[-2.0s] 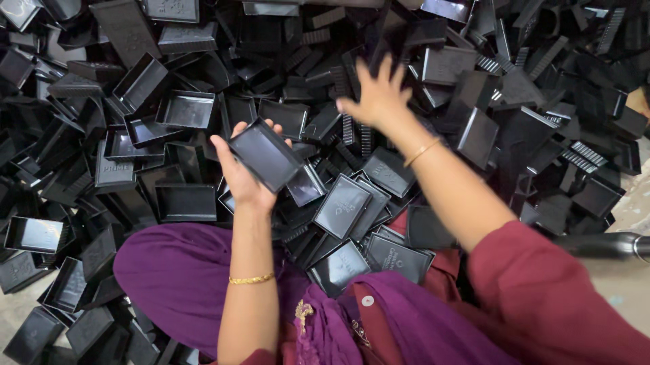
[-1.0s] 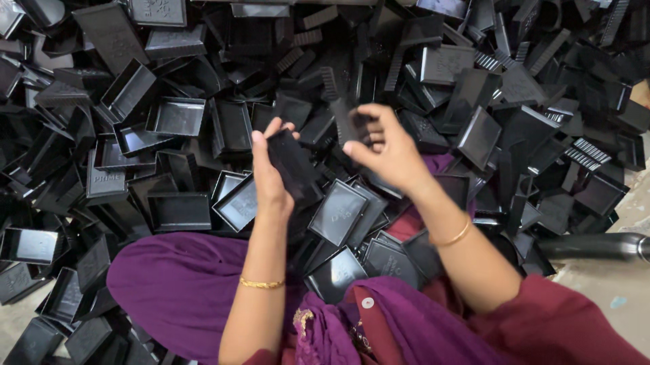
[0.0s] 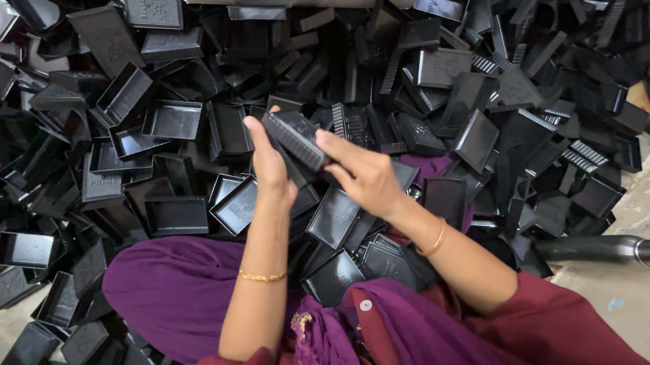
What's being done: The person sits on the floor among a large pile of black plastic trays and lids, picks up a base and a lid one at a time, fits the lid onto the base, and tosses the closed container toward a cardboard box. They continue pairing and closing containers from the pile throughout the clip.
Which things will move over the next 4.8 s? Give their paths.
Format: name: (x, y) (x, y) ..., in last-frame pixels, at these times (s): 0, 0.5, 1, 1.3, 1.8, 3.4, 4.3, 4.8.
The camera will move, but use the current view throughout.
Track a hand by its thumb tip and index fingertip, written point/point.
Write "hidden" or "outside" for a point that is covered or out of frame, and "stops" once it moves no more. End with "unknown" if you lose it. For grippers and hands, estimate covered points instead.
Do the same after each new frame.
black ribbed plastic lid: (298, 138) (295, 157) hidden hidden hidden hidden hidden hidden
black ribbed plastic tray: (285, 107) (285, 107) (285, 107) (274, 117) (286, 160) hidden hidden hidden
black plastic lid: hidden (310, 142) (310, 142) (318, 143) (297, 127) hidden hidden hidden
black plastic tray base: (333, 217) (333, 217) (333, 217) (333, 217) (333, 217) (346, 213) (298, 162) (316, 176)
left hand: (251, 122)/(285, 110) (234, 147)/(269, 132) (284, 112)/(266, 88) (270, 120)/(255, 94) (258, 135)/(279, 116) (341, 203)/(338, 182) (270, 124)/(296, 103) (280, 124)/(307, 140)
right hand: (328, 166)/(322, 135) (323, 184)/(325, 159) unknown

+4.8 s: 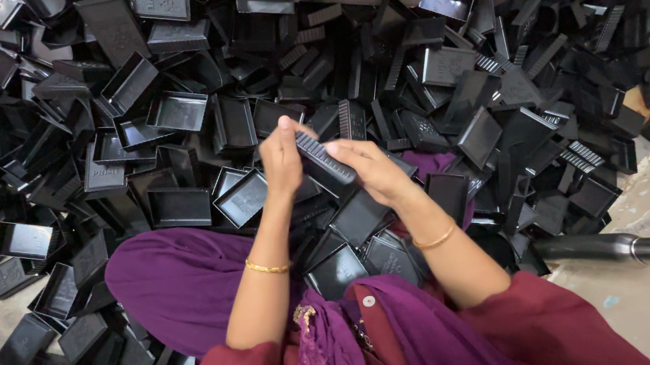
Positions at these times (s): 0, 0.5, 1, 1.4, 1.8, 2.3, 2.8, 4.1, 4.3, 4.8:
black plastic tray base: (320, 170) (291, 59) hidden hidden hidden hidden hidden hidden hidden hidden
black ribbed plastic lid: (325, 157) (290, 36) hidden hidden hidden hidden hidden hidden hidden hidden
black plastic tray base: hidden hidden (324, 123) (289, 135) (304, 126) (307, 153) hidden hidden hidden hidden
black ribbed plastic lid: (351, 121) (351, 121) (349, 125) (345, 112) (316, 119) (311, 143) hidden hidden hidden hidden
black plastic lid: hidden hidden hidden hidden hidden hidden hidden (322, 130) (312, 132) (307, 121)
left hand: (285, 119)/(310, 136) (265, 113)/(285, 114) (342, 133)/(324, 122) (290, 127)/(283, 93) (304, 122)/(298, 96) (265, 129)/(293, 122) (235, 129)/(210, 98) (223, 133)/(258, 116) (234, 133)/(269, 116) (242, 130)/(257, 110)
right hand: (327, 151)/(312, 153) (335, 62)/(329, 42) (338, 126)/(348, 91) (330, 128)/(342, 90) (317, 141)/(322, 103) (326, 169)/(331, 143) (325, 7)/outside (323, 79)/(316, 63) (320, 155)/(299, 120) (309, 148)/(305, 102)

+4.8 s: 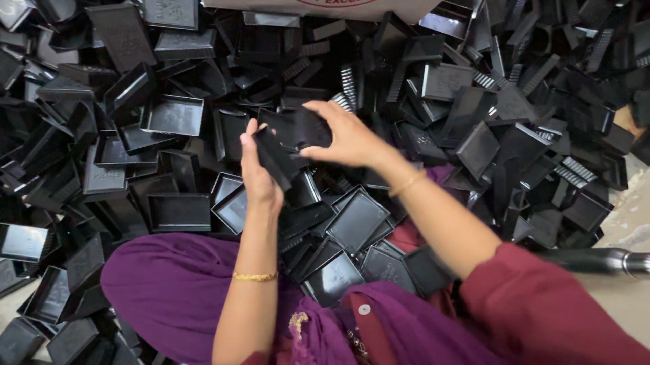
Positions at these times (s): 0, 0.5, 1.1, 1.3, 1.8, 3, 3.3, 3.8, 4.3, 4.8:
black plastic tray base: (272, 158) (294, 162) (299, 184) (293, 183) hidden hidden hidden hidden hidden hidden
black plastic lid: (308, 130) (307, 152) (302, 173) (295, 174) hidden hidden hidden hidden hidden hidden
black plastic tray base: hidden hidden (279, 130) (279, 130) (285, 131) (306, 159) (306, 155) (303, 174) hidden hidden
black ribbed plastic lid: hidden hidden hidden hidden hidden (329, 153) (322, 149) (305, 166) hidden hidden
black plastic tray base: hidden hidden hidden hidden hidden hidden hidden hidden (277, 160) (264, 151)
left hand: (242, 137)/(259, 118) (275, 142)/(284, 114) (288, 165)/(280, 163) (277, 164)/(269, 169) (284, 123)/(287, 112) (288, 128)/(303, 118) (282, 129)/(310, 120) (259, 131)/(276, 147) (286, 167)/(282, 148) (255, 141)/(249, 143)
right hand: (308, 156)/(306, 111) (297, 163)/(309, 121) (310, 184)/(306, 178) (308, 195)/(311, 180) (357, 19)/(337, 21) (318, 169)/(334, 121) (317, 177)/(330, 132) (323, 192)/(330, 170) (382, 10)/outside (387, 77)/(402, 52)

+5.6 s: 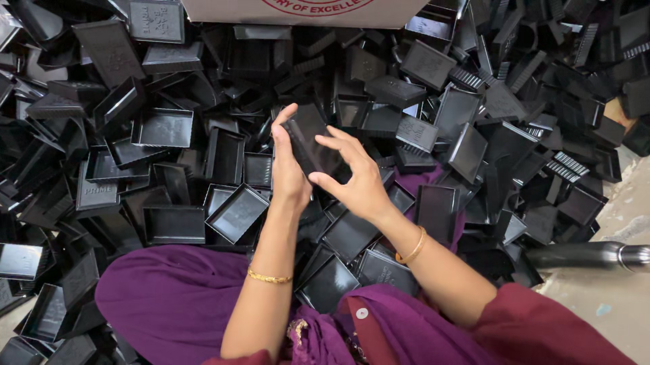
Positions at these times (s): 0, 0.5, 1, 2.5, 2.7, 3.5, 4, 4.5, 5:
black plastic tray base: (300, 148) (300, 179) hidden hidden hidden hidden hidden hidden hidden
black ribbed plastic lid: (315, 140) (303, 167) hidden hidden hidden hidden hidden hidden hidden
black plastic tray base: hidden hidden (296, 182) (340, 153) (335, 154) hidden hidden hidden hidden
black ribbed plastic lid: hidden hidden hidden (372, 150) (349, 152) hidden hidden hidden hidden
black plastic tray base: hidden hidden hidden hidden hidden (332, 130) (325, 152) (329, 153) (333, 156)
black ribbed plastic lid: hidden hidden hidden hidden hidden hidden (411, 61) (343, 156) (341, 154)
left hand: (272, 128)/(294, 108) (276, 140)/(271, 160) (296, 182)/(279, 153) (310, 120)/(341, 112) (312, 119)/(343, 109) (312, 125)/(301, 110) (310, 151)/(309, 128) (320, 133)/(322, 118) (325, 135)/(332, 108)
right hand: (316, 177)/(322, 138) (321, 190)/(323, 169) unknown

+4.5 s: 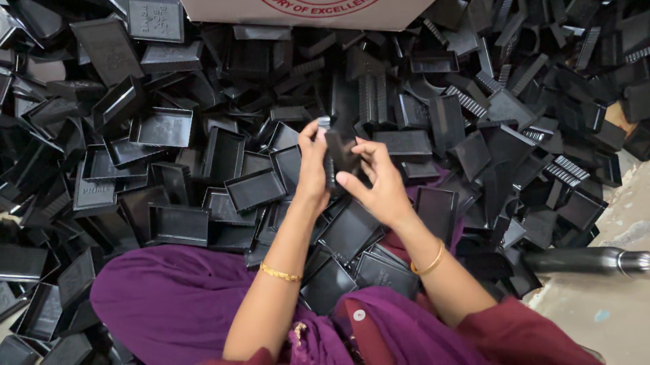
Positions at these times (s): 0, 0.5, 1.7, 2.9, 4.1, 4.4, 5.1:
black plastic tray base: (287, 167) (287, 167) (297, 173) (251, 180) (296, 199) (305, 217) hidden
black ribbed plastic lid: hidden hidden hidden hidden (310, 194) (314, 209) hidden
left hand: (319, 134)/(322, 119) (325, 136)/(332, 109) (292, 160)/(286, 149) (202, 160)/(232, 145) (265, 166)/(298, 153) (282, 169)/(305, 182) (287, 205)/(306, 189)

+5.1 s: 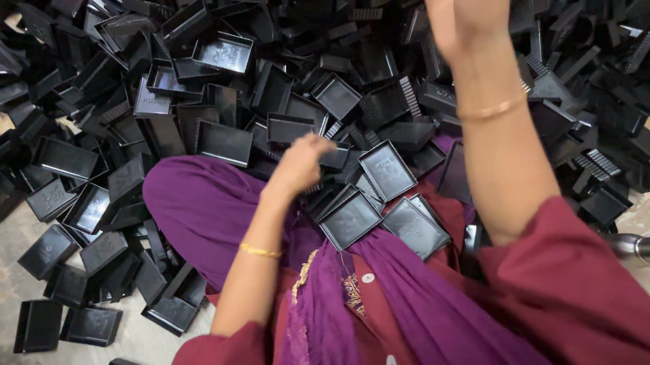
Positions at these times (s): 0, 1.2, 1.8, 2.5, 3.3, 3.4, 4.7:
black plastic tray base: hidden (327, 149) (338, 140) (321, 158) hidden hidden hidden
black ribbed plastic lid: hidden (352, 137) (349, 133) (324, 149) hidden hidden hidden
black plastic tray base: hidden hidden hidden hidden (277, 148) (274, 154) (311, 182)
black ribbed plastic lid: hidden hidden hidden hidden (366, 183) (369, 184) (314, 171)
left hand: (315, 160)/(335, 147) (316, 111)/(337, 106) (317, 108)/(337, 87) (309, 118)/(294, 135) (255, 128)/(255, 116) (255, 135)/(260, 119) (269, 138)/(289, 156)
right hand: outside (345, 167)/(367, 140) (340, 155)/(366, 121) (331, 167)/(338, 149) (381, 178)/(371, 170) (385, 161)/(376, 151) (325, 193)/(329, 179)

